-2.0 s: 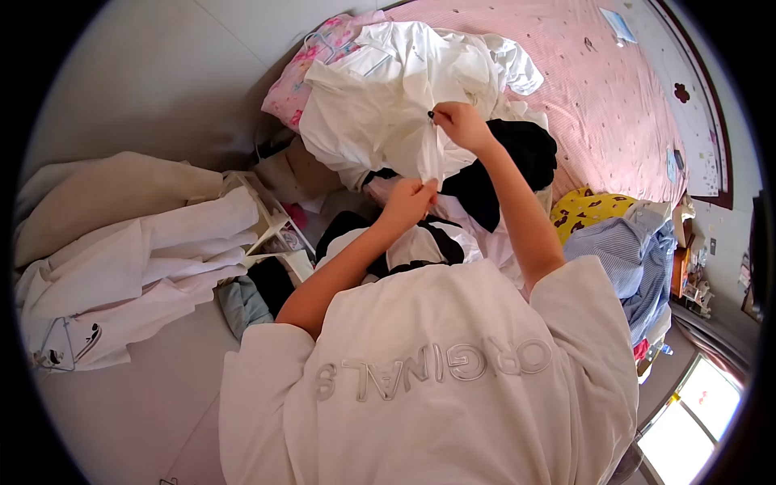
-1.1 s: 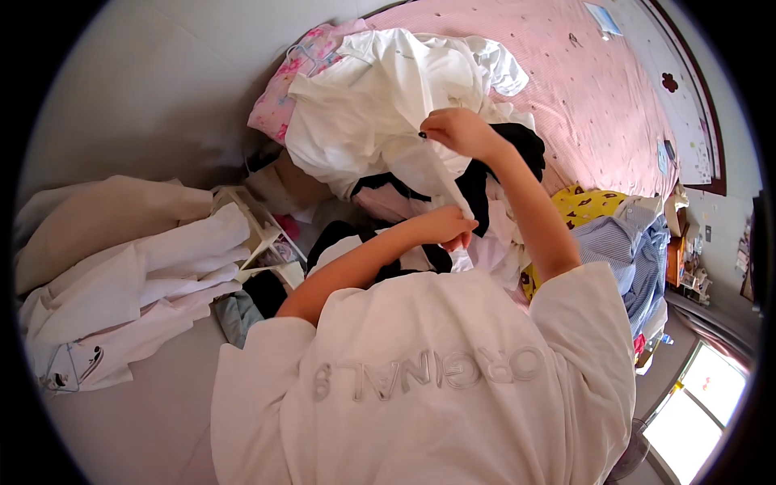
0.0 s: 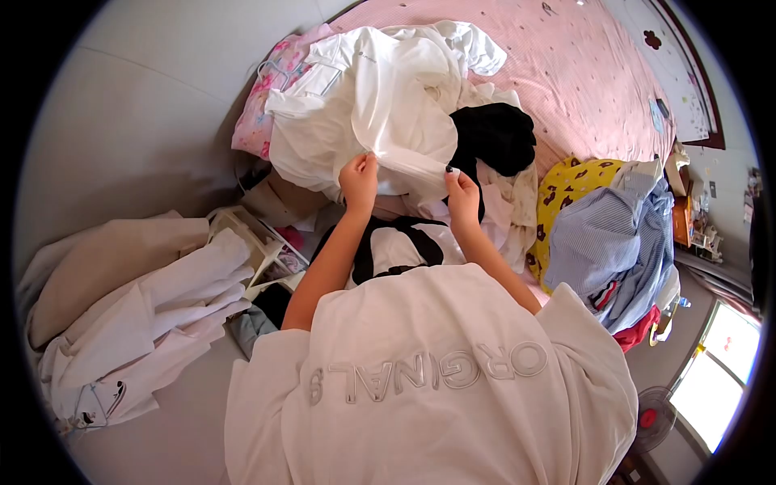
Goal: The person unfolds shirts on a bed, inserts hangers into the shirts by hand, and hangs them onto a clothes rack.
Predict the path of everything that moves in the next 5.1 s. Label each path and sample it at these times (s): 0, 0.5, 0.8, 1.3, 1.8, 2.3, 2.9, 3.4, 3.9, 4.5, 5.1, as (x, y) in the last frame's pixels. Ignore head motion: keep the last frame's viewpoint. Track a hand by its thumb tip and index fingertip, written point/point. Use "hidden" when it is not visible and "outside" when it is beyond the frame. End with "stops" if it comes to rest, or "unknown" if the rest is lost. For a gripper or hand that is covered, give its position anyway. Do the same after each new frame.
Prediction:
white T-shirt: (358, 112) (361, 114) (364, 115) (367, 114) (375, 113) (380, 112) (382, 114) (385, 115) (395, 123) (396, 129) (397, 138)
left hand: (370, 154)/(372, 163) (380, 141)/(379, 140) (404, 167)/(400, 165) (420, 171)/(416, 161) (439, 166)/(434, 157) (448, 168)/(441, 163) (439, 169)/(439, 165) (426, 155)/(427, 149) (364, 124)/(364, 120) (329, 104)/(327, 101) (304, 105)/(302, 101)
right hand: (446, 173)/(438, 176) (458, 176)/(447, 180) (485, 173)/(473, 170) (492, 171)/(479, 173) (497, 193)/(490, 191) (502, 204)/(502, 200) (497, 197)/(498, 189) (499, 190)/(500, 184) (518, 198)/(520, 193) (519, 218)/(521, 215) (519, 246)/(523, 245)

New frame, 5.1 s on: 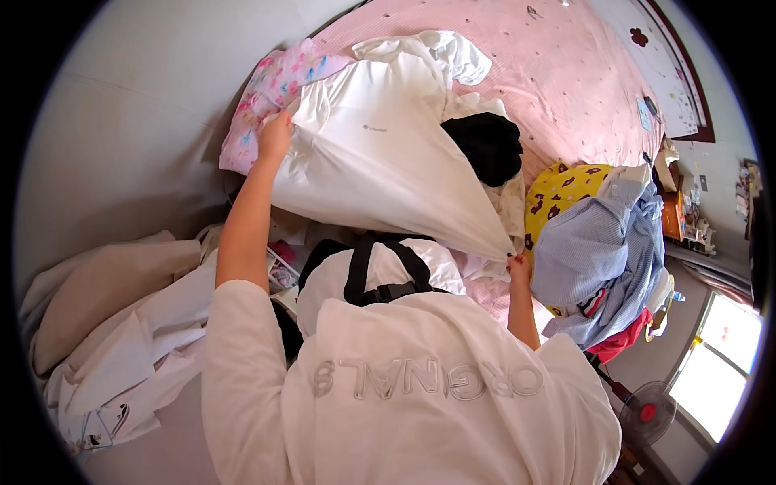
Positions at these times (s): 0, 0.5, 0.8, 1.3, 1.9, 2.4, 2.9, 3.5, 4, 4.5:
white T-shirt: (382, 155) (368, 152) (360, 150) (361, 175) (360, 174) (378, 170) (354, 201) (377, 208) (383, 212) (385, 208)
pale blue plastic hanger: hidden hidden hidden (326, 119) (332, 131) (389, 166) (381, 210) (380, 216) hidden hidden
left hand: (288, 125)/(286, 121) (277, 157)/(257, 148) (280, 160)/(266, 160) (285, 190)/(279, 200) (249, 219)/(251, 206) (308, 177)/(303, 158) (240, 198)/(243, 196) (298, 275)/(289, 277) (335, 189)/(340, 169) (311, 195)/(307, 177)
right hand: (508, 256)/(511, 255) (480, 237)/(488, 226) (423, 166)/(427, 147) (371, 126)/(371, 87) (404, 81)/(412, 69) (437, 95)/(447, 85) (419, 128)/(433, 117) (421, 139)/(436, 126) (409, 153)/(422, 143) (424, 139)/(439, 129)

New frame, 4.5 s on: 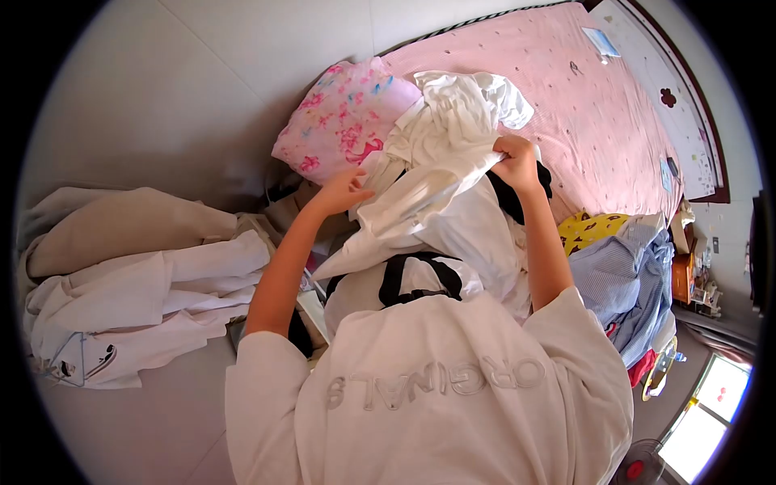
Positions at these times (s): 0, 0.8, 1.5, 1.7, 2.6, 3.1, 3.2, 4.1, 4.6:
white T-shirt: (439, 212) (305, 290) (290, 415) (324, 410) (353, 443) (371, 425) (373, 427) (354, 446) (358, 394)
pale blue plastic hanger: hidden (229, 216) (208, 392) (234, 390) hidden hidden hidden (279, 434) (286, 397)
left hand: (368, 192)/(365, 176) (208, 306)/(203, 308) (262, 417)/(242, 427) (290, 414)/(280, 417) (320, 435)/(316, 433) (325, 415)/(322, 412) (331, 417)/(328, 413) (300, 453)/(295, 457) (342, 427)/(339, 431)
right hand: (483, 158)/(495, 152) (382, 162)/(392, 151) (288, 338)/(307, 324) (333, 338)/(342, 328) (363, 406)/(341, 403) (358, 392)/(365, 383) (359, 396)/(365, 387) (351, 415)/(366, 394) (374, 369)/(367, 350)

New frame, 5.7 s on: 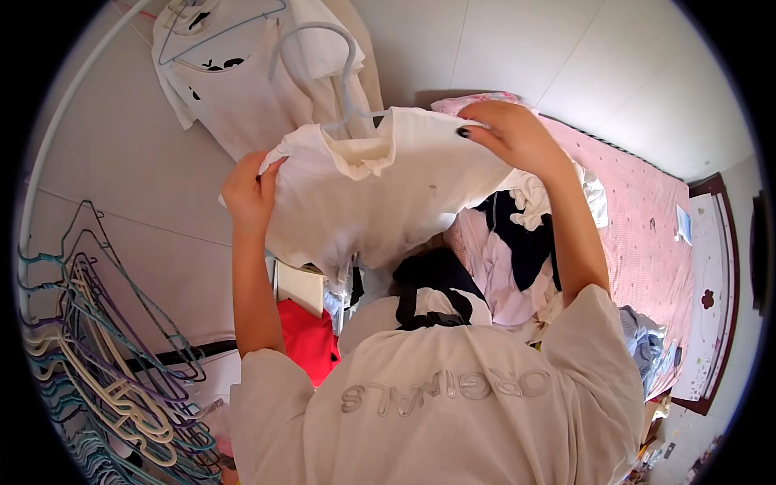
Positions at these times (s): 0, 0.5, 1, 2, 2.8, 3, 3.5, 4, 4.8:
white T-shirt: (370, 200) (351, 196) (362, 190) (322, 169) (274, 138) (267, 105) (262, 80) (267, 92) (267, 92)
pale blue plastic hanger: (349, 112) (306, 105) (335, 86) (187, 142) (178, 48) (171, 8) (185, 5) outside outside
left hand: (275, 158)/(270, 158) (222, 191)/(215, 194) (212, 193)/(211, 197) (168, 187)/(172, 190) (192, 146)/(161, 145) (242, 149)/(215, 139) (304, 192)/(302, 180) (325, 220)/(323, 209) (333, 241)/(329, 233)
right hand: (468, 133)/(467, 118) (410, 123)/(426, 125) (440, 99)/(446, 97) (405, 98)/(406, 87) (310, 27)/(322, 34) outside outside (251, 69)/(223, 57) (377, 163)/(383, 133)

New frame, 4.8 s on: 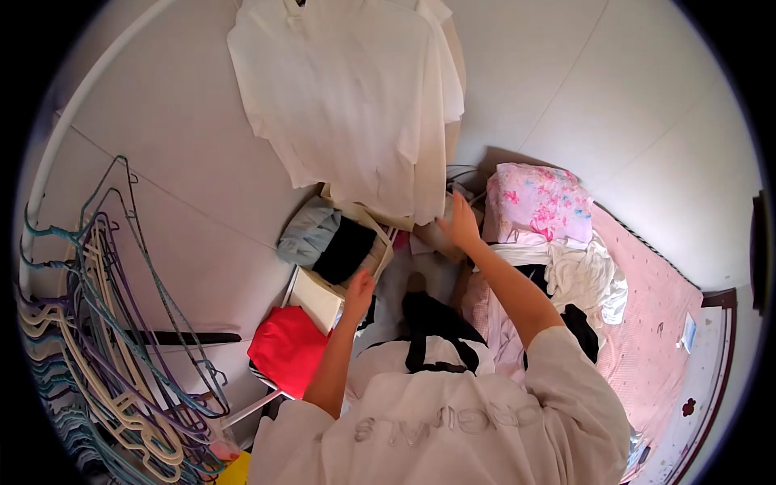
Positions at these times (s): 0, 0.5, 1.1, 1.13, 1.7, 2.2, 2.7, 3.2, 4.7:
cream long-sleeved top: (580, 273) (580, 273) (580, 273) (580, 273) (580, 273) (588, 273) (590, 284) (562, 312) (542, 273)
left hand: (373, 282)/(370, 272) (389, 282)/(390, 275) (459, 298)/(461, 297) (461, 300)/(463, 298) (464, 306)/(465, 304) (466, 305)/(466, 304) (500, 311)/(501, 283) (516, 305)/(512, 291) (501, 185)/(504, 185)
right hand: (440, 220)/(456, 192) (461, 227)/(464, 226) (512, 353)/(525, 352) (513, 352)/(526, 352) (541, 317)/(559, 316) (569, 306)/(571, 306) (634, 307)/(640, 303) (653, 318)/(655, 316) (657, 309)/(651, 310)

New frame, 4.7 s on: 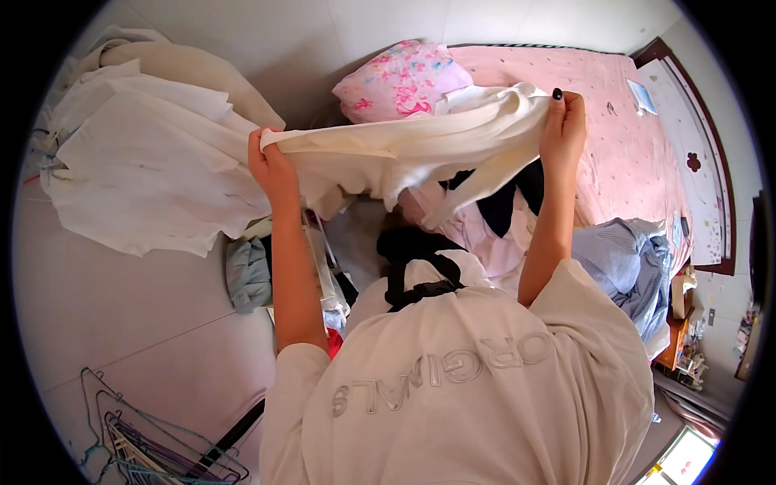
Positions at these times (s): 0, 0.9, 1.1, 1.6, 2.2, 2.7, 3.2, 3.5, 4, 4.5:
cream long-sleeved top: (406, 155) (437, 176) (448, 188) (489, 190) (493, 166) (472, 153) (468, 154) (468, 157) stops
left hand: (269, 135)/(276, 130) (329, 134)/(331, 130) (368, 145)/(366, 145) (424, 90)/(425, 90) (430, 115)/(429, 118) (432, 122)/(413, 103) (434, 215)/(429, 194) (430, 219)/(426, 200) (452, 231)/(452, 218) (452, 232)/(451, 229)
right hand: (557, 93)/(552, 99) (597, 118)/(606, 117) (547, 191)/(548, 173) (616, 172)/(616, 164) (576, 166)/(571, 154) (525, 142)/(552, 133) (518, 205)/(520, 201) (537, 208)/(552, 209) (551, 228)/(552, 233) (532, 242)/(534, 241)

